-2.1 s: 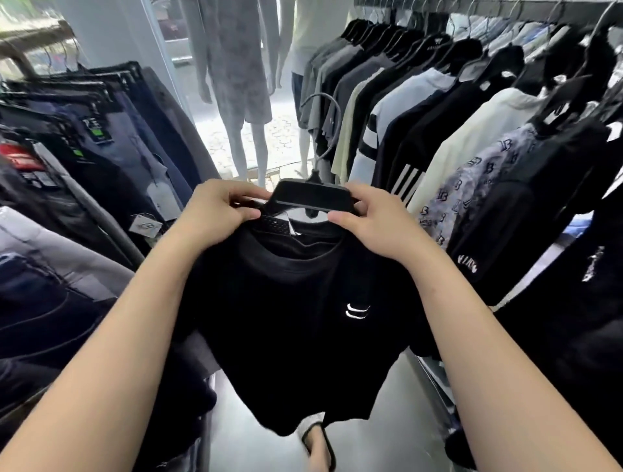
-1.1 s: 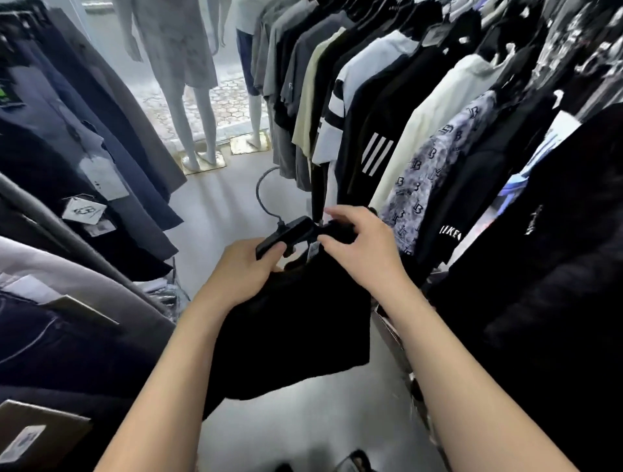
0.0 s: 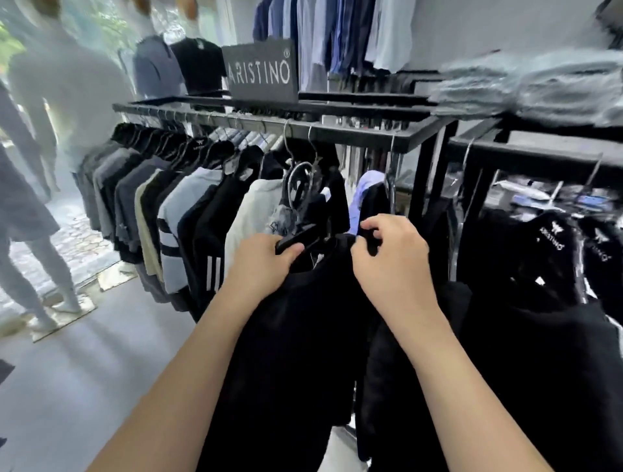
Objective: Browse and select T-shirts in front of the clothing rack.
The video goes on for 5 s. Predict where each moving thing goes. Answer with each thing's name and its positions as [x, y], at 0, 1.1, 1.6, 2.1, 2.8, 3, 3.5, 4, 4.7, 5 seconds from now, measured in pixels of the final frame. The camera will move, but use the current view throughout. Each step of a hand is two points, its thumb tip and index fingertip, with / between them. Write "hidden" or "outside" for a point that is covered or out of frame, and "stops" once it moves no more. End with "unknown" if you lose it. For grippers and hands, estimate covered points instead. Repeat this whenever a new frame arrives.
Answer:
black T-shirt with double swoosh on hanger: [287, 360] [325, 271] [290, 300] [290, 300] [295, 300] stops
dark grey tie-dye T-shirt: [389, 370] [360, 291] [335, 294] [328, 305] [324, 309] stops
lilac letter-patterned T-shirt: [282, 222] [282, 222] [282, 222] [282, 222] [282, 222] [282, 222] [282, 222] [167, 283] [222, 267] [222, 267]
cream T-shirt: [253, 214] [253, 214] [253, 214] [253, 214] [253, 214] [253, 214] [253, 214] [253, 214] [204, 281] [227, 194]
black T-shirt with three white stripes: [214, 243] [214, 243] [214, 243] [214, 243] [214, 243] [214, 243] [219, 254] [220, 249] [216, 250] [214, 228]
white T-shirt with black bands: [180, 224] [180, 224] [180, 224] [180, 224] [180, 224] [180, 224] [180, 224] [180, 224] [182, 246] [188, 228]
left hand: [301, 240]/[286, 261] [338, 199]/[332, 194] [343, 233]/[350, 209] [350, 245]/[364, 218] [302, 246]/[304, 220] [298, 238]/[302, 222] [225, 225]/[223, 207] [200, 211]/[204, 196] [183, 218]/[188, 187] [140, 178]/[142, 182]
right hand: [358, 238]/[360, 220] [380, 210]/[382, 210] [401, 227]/[400, 224] [402, 205]/[403, 206] [317, 222]/[312, 209] [312, 215]/[309, 200] [302, 220]/[304, 212] [223, 220]/[239, 211] [203, 225]/[214, 209] [169, 212]/[178, 199]

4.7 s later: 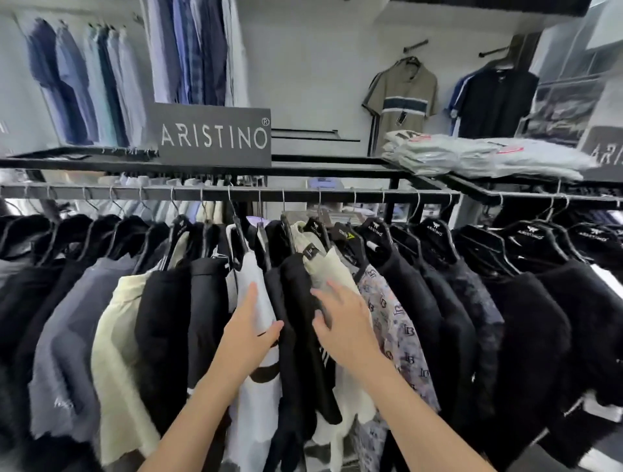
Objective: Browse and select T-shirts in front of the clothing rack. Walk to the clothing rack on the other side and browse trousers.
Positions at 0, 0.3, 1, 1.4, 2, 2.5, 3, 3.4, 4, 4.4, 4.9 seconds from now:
cream T-shirt: [349, 375] [309, 271] [309, 271] [309, 271] hidden hidden hidden hidden hidden hidden hidden
black T-shirt with three white stripes: [307, 341] [304, 315] [291, 311] [291, 311] hidden hidden hidden hidden hidden hidden hidden
white T-shirt with black bands: [255, 360] [243, 335] [243, 335] [243, 335] hidden hidden hidden hidden hidden hidden hidden
left hand: [283, 318]/[253, 280] [176, 293]/[182, 296] outside outside outside unknown
right hand: [319, 313]/[314, 292] [255, 319]/[250, 299] [32, 306]/[42, 284] [43, 290]/[60, 273] outside unknown

